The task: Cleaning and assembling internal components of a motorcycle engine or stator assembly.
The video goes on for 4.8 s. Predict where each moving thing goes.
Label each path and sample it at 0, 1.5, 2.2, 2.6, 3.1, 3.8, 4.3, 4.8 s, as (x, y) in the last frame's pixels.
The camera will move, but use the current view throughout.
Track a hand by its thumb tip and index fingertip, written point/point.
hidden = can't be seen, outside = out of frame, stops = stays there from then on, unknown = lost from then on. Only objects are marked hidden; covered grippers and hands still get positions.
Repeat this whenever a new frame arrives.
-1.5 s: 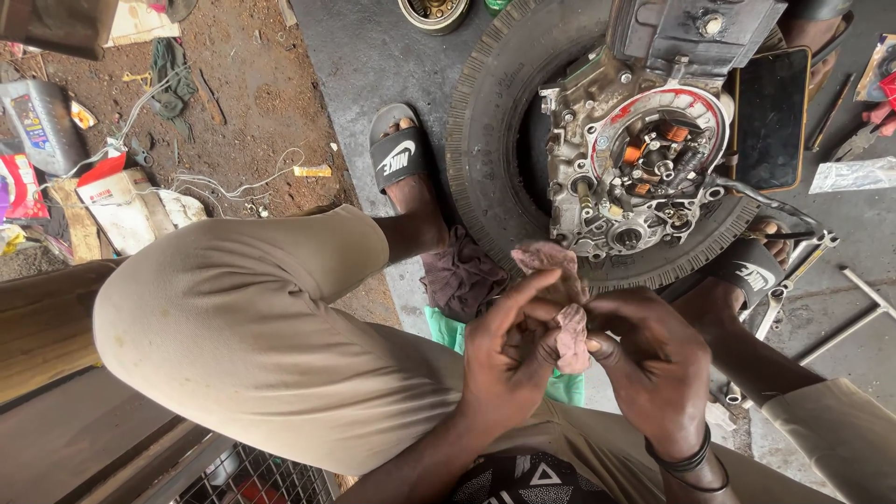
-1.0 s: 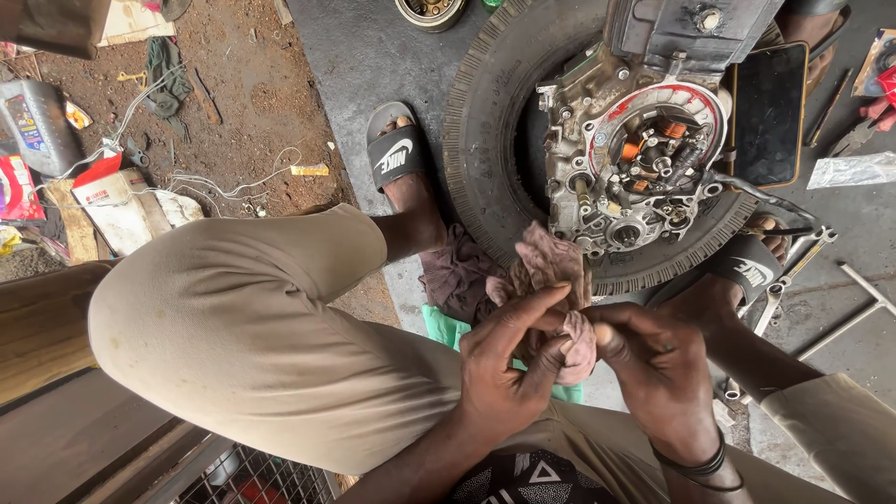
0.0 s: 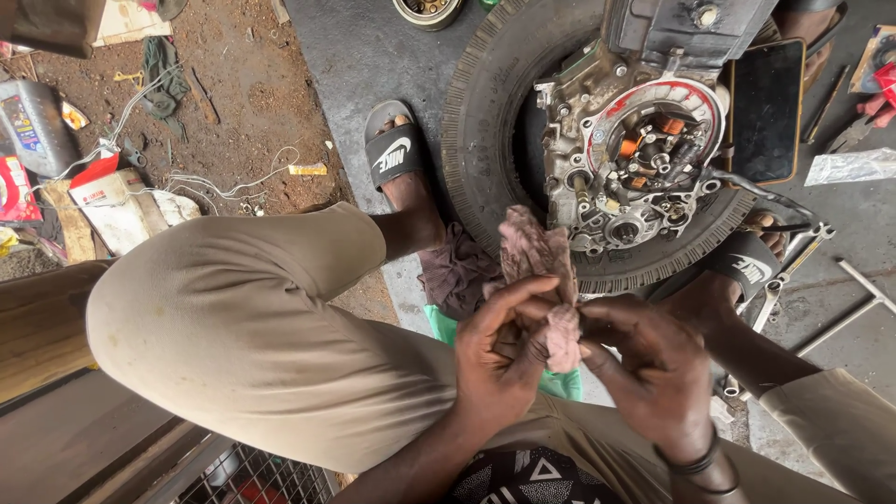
pink cloth rag: (549, 283) (570, 280) (548, 284) (556, 288) (565, 297) (564, 307) (556, 298) (565, 306)
small round black rubber seal: hidden hidden (648, 290) (657, 277) hidden hidden (575, 328) hidden
left hand: (559, 326)/(554, 281) (566, 325)/(557, 281) (531, 312)/(532, 284) (545, 321)/(545, 286) (565, 325)/(576, 304) (553, 325)/(562, 302) (538, 302)/(547, 294) (557, 332)/(570, 319)
right hand: (588, 339)/(598, 305) (579, 317)/(589, 292) (679, 298)/(644, 289) (686, 293)/(656, 275) (583, 329)/(602, 314) (577, 334)/(583, 297) (565, 351)/(578, 310) (573, 344)/(576, 301)

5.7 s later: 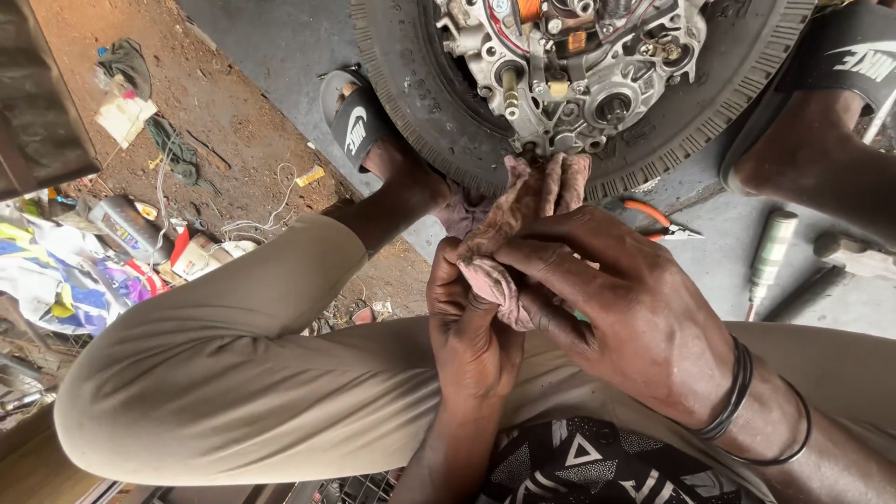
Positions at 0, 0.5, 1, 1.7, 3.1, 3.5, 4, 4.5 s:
pink cloth rag: (510, 245) (500, 274) (495, 251) (511, 254) (534, 240) (540, 239) stops
small round black rubber seal: hidden (516, 276) hidden hidden (630, 77) (672, 66) (645, 72) (641, 69)
left hand: (486, 284)/(483, 259) (484, 267)/(482, 274) (466, 266)/(477, 263) (511, 271)/(515, 256) (570, 291)/(566, 280) (577, 290)/(568, 280) (580, 289)/(571, 278) (581, 294)/(575, 283)
right hand: (520, 310)/(503, 252) (522, 300)/(512, 254) (544, 318)/(510, 201) (541, 289)/(517, 231) (627, 94)/(643, 65) (668, 93)/(687, 57) (653, 93)/(662, 61) (628, 74)/(663, 76)

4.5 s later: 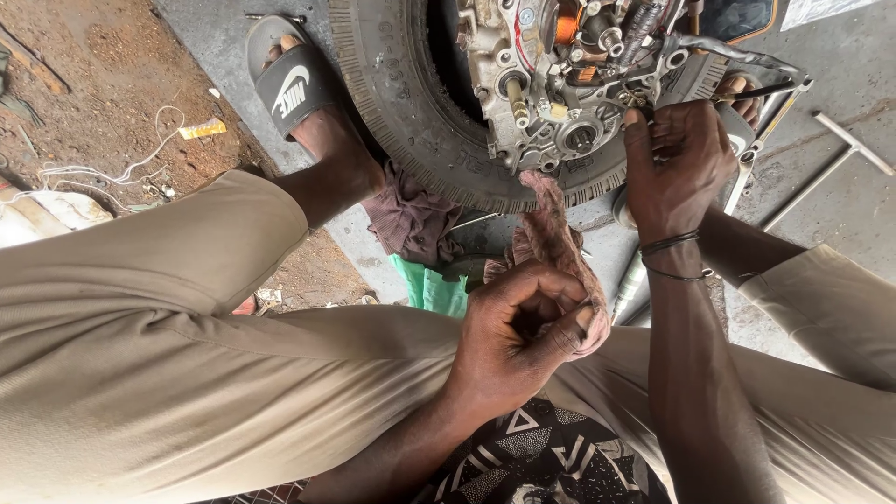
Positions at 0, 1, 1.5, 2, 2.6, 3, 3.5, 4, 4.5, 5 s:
pink cloth rag: (559, 252) (554, 255) (560, 257) (560, 252) (560, 264) (570, 267) (588, 267) (577, 263) (574, 271) (557, 258)
left hand: (590, 315)/(585, 304) (591, 317)/(588, 306) (592, 320)/(589, 308) (587, 310)/(587, 299) (589, 326)/(588, 314) (607, 330)/(601, 322) (617, 324)/(615, 318) (595, 315)/(590, 305) (601, 335)/(597, 322) (583, 320)/(581, 301)
right hand: (633, 116)/(660, 125) (636, 130)/(654, 116) (639, 118)/(646, 122) (641, 123)/(655, 115) (631, 135)/(648, 114) (629, 135)/(650, 119) (645, 119)/(657, 114) (636, 125)/(657, 110) (649, 119)/(668, 114) (648, 124)/(654, 112)

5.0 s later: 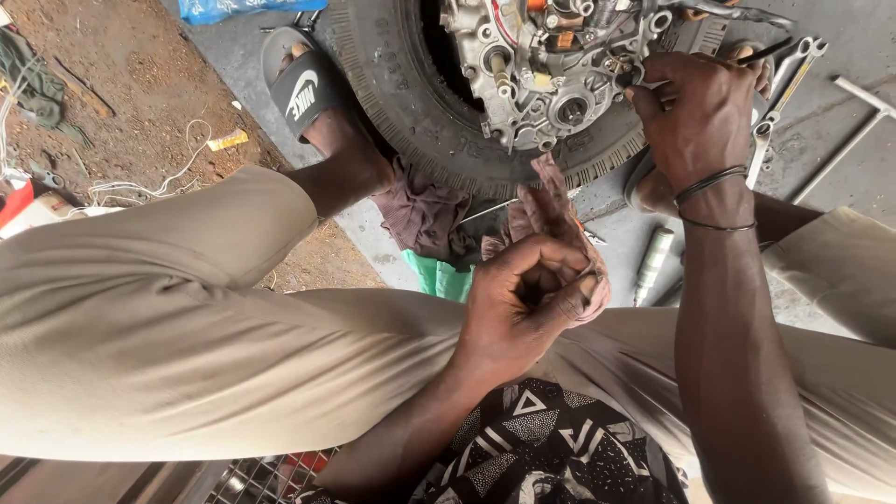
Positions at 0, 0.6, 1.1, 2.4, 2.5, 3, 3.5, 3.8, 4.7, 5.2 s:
pink cloth rag: (556, 227) (543, 249) (551, 251) (527, 259) (477, 245) (534, 246) (507, 288) (512, 256) (554, 256) (684, 221)
left hand: (588, 286)/(584, 267) (593, 310)/(588, 295) (589, 309)/(583, 292) (553, 269)/(539, 243) (563, 284)/(548, 250) (519, 251)/(507, 204) (469, 246)/(464, 202) (532, 268)/(531, 224) (569, 287)/(566, 260) (600, 334)/(597, 327)
right hand: (640, 92)/(644, 79) (627, 102)/(663, 97) (636, 81)/(645, 73) (562, 301)/(540, 263) (561, 290)/(539, 254) (540, 259)/(536, 216) (550, 329)/(532, 258) (516, 265)/(506, 224) (594, 251)/(585, 257) (687, 247)/(701, 217)

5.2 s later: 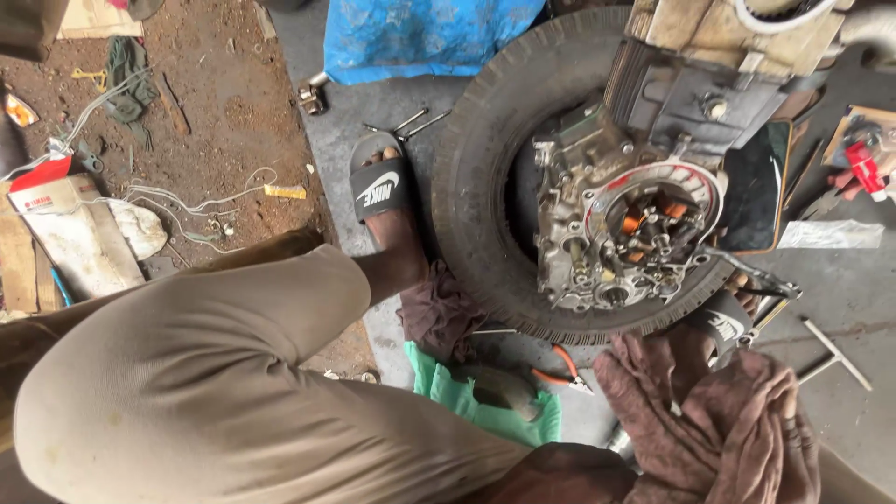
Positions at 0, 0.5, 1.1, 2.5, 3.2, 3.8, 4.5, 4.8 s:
pink cloth rag: (714, 420) (592, 435) (549, 387) (758, 457) (577, 424) (631, 387) (663, 420) (553, 475)
right hand: (712, 445)/(731, 423) (566, 474)/(571, 442) (562, 456)/(566, 383) (693, 455)/(662, 402) (570, 466)/(574, 392) (591, 416)/(594, 382) (590, 428)/(591, 401) (555, 495)/(551, 446)

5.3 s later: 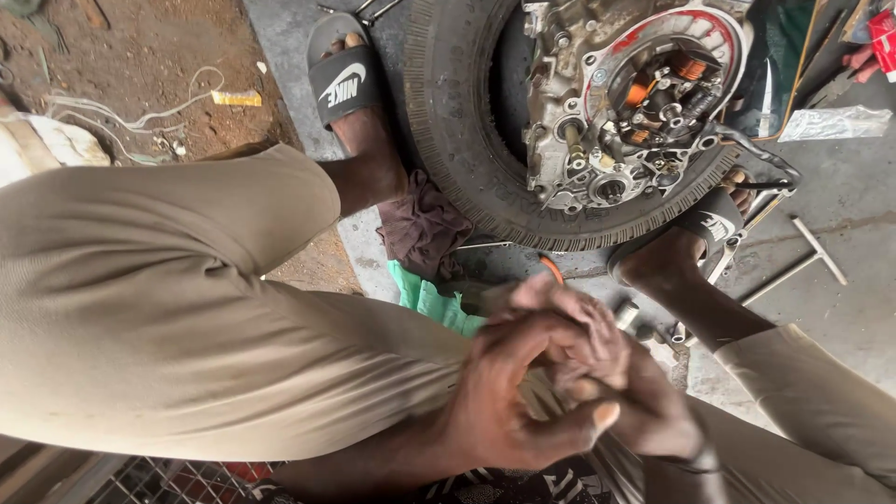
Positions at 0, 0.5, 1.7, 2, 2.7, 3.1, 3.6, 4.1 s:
pink cloth rag: (574, 329) (693, 284) (591, 304) (686, 286) (566, 320) (694, 296) (556, 326) (612, 348)
left hand: (609, 411)/(603, 347) (605, 384)/(591, 294) (621, 415)/(596, 294) (604, 405)/(576, 283) (631, 476)/(625, 286) (611, 373)/(584, 280) (526, 307)/(540, 247) (591, 368)/(609, 307)
right hand: (574, 377)/(559, 301) (706, 319)/(667, 286) (571, 332)/(575, 282) (613, 316)/(612, 299) (564, 342)/(573, 327) (720, 314)/(684, 269) (543, 371)/(549, 319) (586, 355)/(596, 322)

